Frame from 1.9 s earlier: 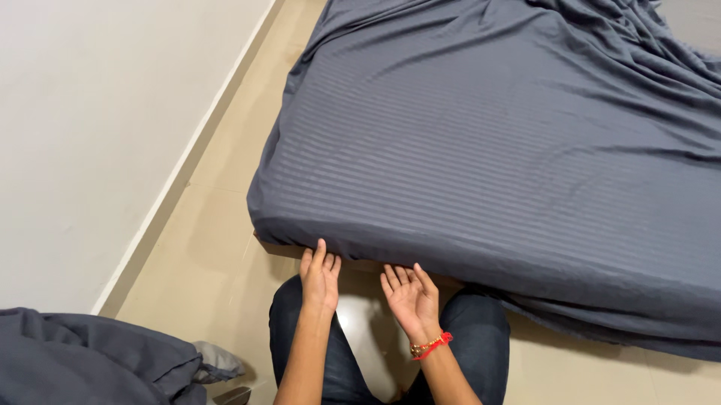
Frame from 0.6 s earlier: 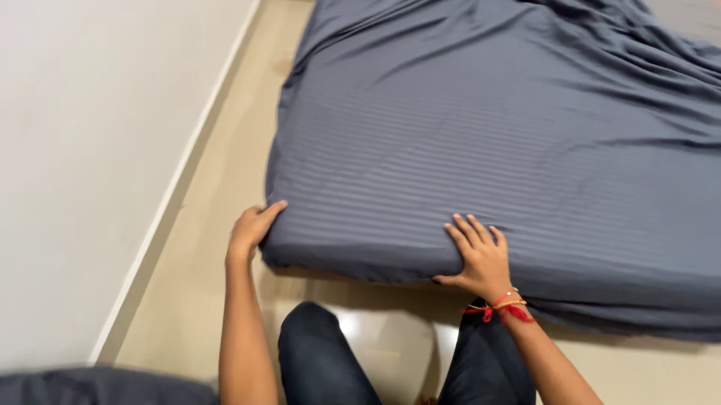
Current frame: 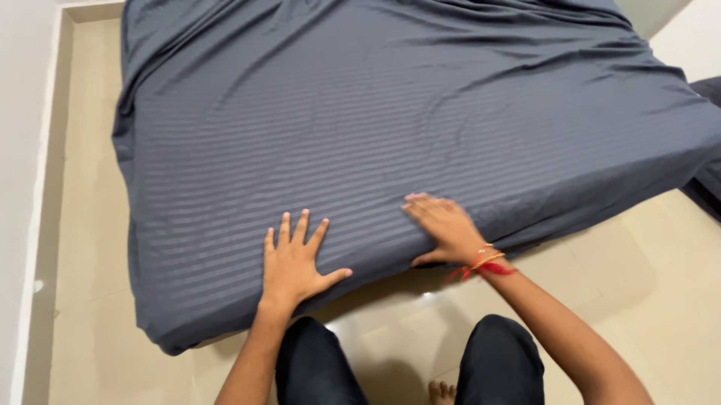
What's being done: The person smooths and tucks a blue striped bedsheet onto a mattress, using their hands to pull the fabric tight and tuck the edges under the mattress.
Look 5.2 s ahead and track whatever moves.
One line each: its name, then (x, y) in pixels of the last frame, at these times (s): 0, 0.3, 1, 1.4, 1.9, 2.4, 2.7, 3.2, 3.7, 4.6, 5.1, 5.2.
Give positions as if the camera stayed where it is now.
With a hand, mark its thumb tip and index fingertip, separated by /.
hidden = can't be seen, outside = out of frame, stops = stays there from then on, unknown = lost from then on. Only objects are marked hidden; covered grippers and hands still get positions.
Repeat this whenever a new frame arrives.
blue striped bedsheet: (377, 141) (387, 143) (422, 145) (419, 139) (407, 143) (407, 144) (396, 144) (391, 144) (387, 143) (411, 136) (409, 124) (399, 115)
left hand: (350, 272)/(323, 219) (359, 274)/(328, 218) (414, 271)/(415, 220) (416, 267)/(418, 217) (423, 263)/(422, 215) (421, 261)/(423, 213) (423, 262)/(421, 211) (457, 269)/(444, 209) (453, 259)/(450, 201) (456, 252)/(454, 199) (502, 224)/(499, 167) (499, 222)/(496, 165)
right hand: (414, 264)/(405, 206) (472, 262)/(475, 255) (491, 226)/(450, 218) (510, 249)/(474, 245) (499, 215)/(464, 211) (448, 258)/(439, 215) (498, 254)/(501, 244) (524, 213)/(486, 205) (531, 230)/(502, 225) (513, 229)/(538, 175) (534, 213)/(574, 192) (537, 221)/(541, 209)

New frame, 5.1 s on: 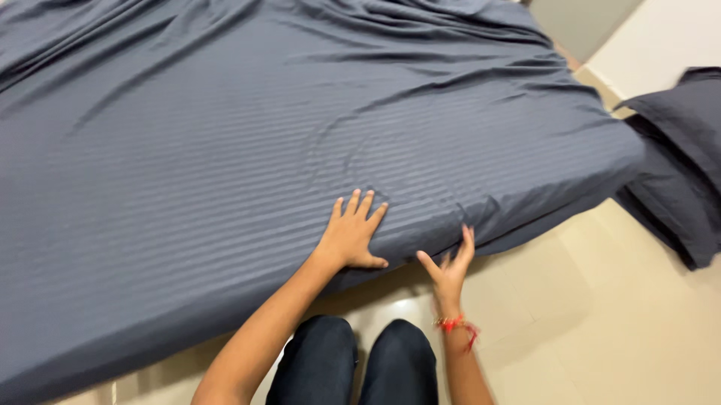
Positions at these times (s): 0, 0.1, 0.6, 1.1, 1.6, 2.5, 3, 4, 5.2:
blue striped bedsheet: (282, 158) (274, 147) (277, 125) (293, 132) (332, 150) (320, 156) (315, 153) (313, 144) (321, 155)
left hand: (385, 265)/(385, 202) (383, 264)/(382, 201) (390, 250)/(383, 198) (399, 251)/(396, 191) (404, 250)/(403, 193) (422, 252)/(414, 204) (426, 233)/(456, 207) (427, 225)/(453, 204) (373, 272)/(370, 230)
right hand: (420, 253)/(466, 229) (426, 261)/(441, 244) (463, 215)/(425, 211) (429, 246)/(460, 221) (482, 251)/(481, 243) (490, 216)/(449, 213) (496, 235)/(463, 227) (530, 226)/(480, 224) (453, 243)/(462, 196)

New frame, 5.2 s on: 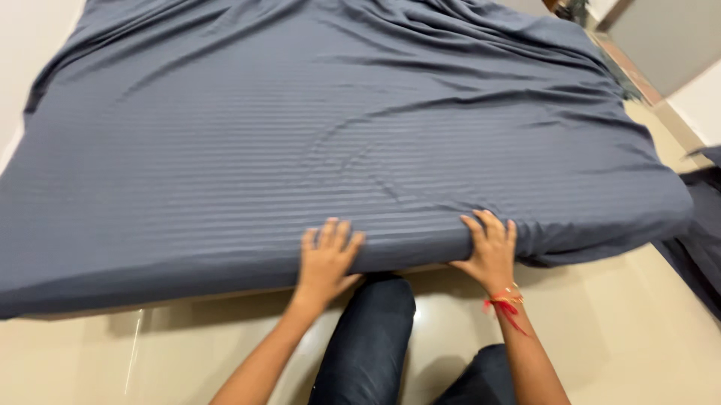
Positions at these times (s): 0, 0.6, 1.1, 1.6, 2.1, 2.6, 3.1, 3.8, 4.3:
blue striped bedsheet: (327, 152) (318, 151) (325, 156) (329, 154) (314, 138) (334, 114) (382, 138) (380, 138) (378, 147)
left hand: (356, 275)/(359, 233) (264, 269)/(276, 243) (260, 285)/(253, 288) (254, 272)/(258, 291) (379, 231)/(361, 201) (444, 209)/(439, 173) (467, 205)/(451, 174) (487, 237)/(489, 187) (500, 224)/(494, 178)
right hand: (448, 263)/(464, 217) (402, 263)/(393, 227) (377, 277)/(376, 278) (374, 268)/(361, 270) (404, 248)/(416, 213) (510, 245)/(518, 245) (564, 241)/(512, 228) (585, 249)/(534, 241) (610, 214)/(564, 201)

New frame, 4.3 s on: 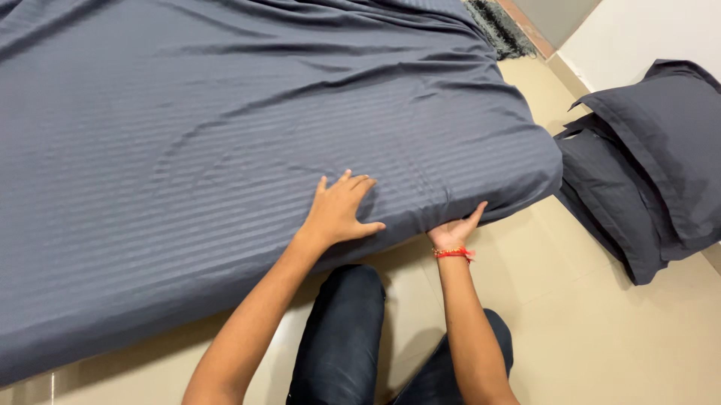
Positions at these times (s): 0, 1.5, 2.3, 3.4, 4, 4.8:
blue striped bedsheet: (242, 158) (294, 137) (329, 112) (341, 129) (331, 119) (332, 114)
left hand: (379, 229)/(370, 180) (387, 243)/(382, 185) (461, 229)/(464, 175) (471, 222)/(485, 176) (479, 214)/(473, 171) (494, 209)/(524, 189)
right hand: (486, 202)/(451, 189) (437, 213)/(454, 176) (526, 227)/(488, 217) (508, 191)/(519, 164) (537, 194)/(525, 189) (567, 187)/(532, 180)

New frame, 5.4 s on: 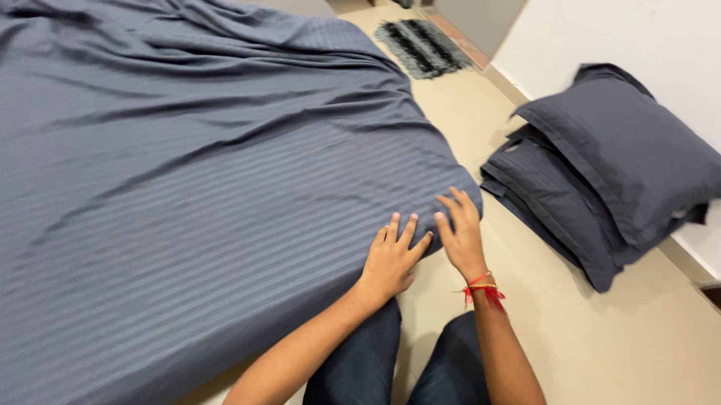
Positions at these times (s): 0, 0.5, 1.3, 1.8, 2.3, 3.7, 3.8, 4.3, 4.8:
blue striped bedsheet: (203, 180) (164, 197) (85, 224) (85, 231) (123, 224) (179, 94) (177, 88) (165, 63) (182, 84)
left hand: (411, 270)/(430, 233) (278, 237)/(257, 204) (185, 303)/(159, 266) outside (138, 266)/(102, 238) (337, 158)/(271, 154) (355, 151)/(294, 130) (373, 113)/(313, 114) (342, 130)/(299, 123)
right hand: (436, 218)/(443, 198) (366, 244)/(358, 208) (235, 297)/(210, 254) (202, 287)/(184, 246) (271, 199)/(268, 165) (342, 132)/(334, 101) (346, 130)/(335, 101) (344, 31)/(341, 28) outside

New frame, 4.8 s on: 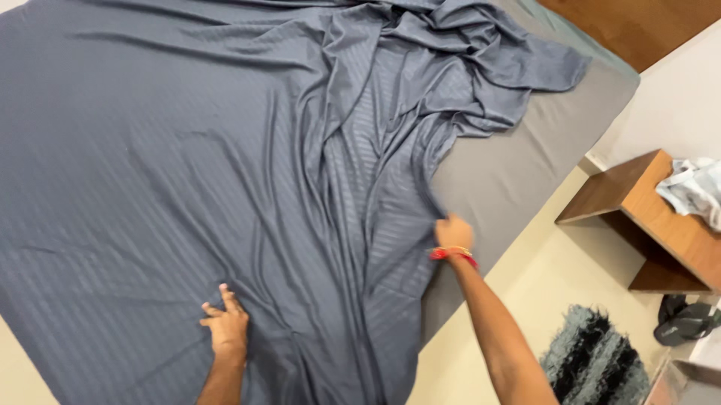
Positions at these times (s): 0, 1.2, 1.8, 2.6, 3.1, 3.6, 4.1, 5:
blue striped bedsheet: (237, 186) (346, 120) (375, 107) (357, 104) (366, 72) (359, 82) (360, 71) (370, 105)
left hand: (237, 346)/(232, 298) (483, 150)/(445, 129) (483, 127)/(445, 102) (487, 118)/(444, 104) (487, 122)/(447, 107) (489, 115)/(447, 96) (466, 111)/(461, 102) (490, 93)/(469, 82)
right hand: (443, 221)/(448, 218) (523, 88)/(535, 62) outside (487, 30)/(481, 19) outside (469, 34)/(466, 32) (490, 42)/(491, 40) (534, 36)/(533, 39)

